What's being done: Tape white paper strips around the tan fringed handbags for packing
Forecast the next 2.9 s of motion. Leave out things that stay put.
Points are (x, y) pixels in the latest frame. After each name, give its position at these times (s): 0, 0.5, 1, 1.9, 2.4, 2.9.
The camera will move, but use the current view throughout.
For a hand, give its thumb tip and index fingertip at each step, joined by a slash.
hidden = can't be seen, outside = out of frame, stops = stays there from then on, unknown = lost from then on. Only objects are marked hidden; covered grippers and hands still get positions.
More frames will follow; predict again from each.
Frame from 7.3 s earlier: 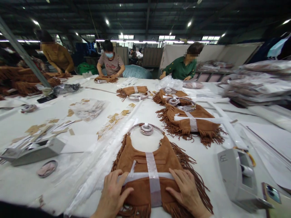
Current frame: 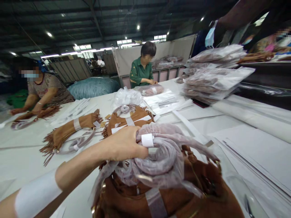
tan fringed handbag: (166, 203) (158, 166) (138, 132) (133, 119) (127, 118) (125, 118)
left hand: (143, 152)/(146, 147) (131, 82)/(132, 80) (121, 85)/(119, 85) (125, 122)/(123, 120) (102, 123)/(97, 121) (121, 132)/(107, 121)

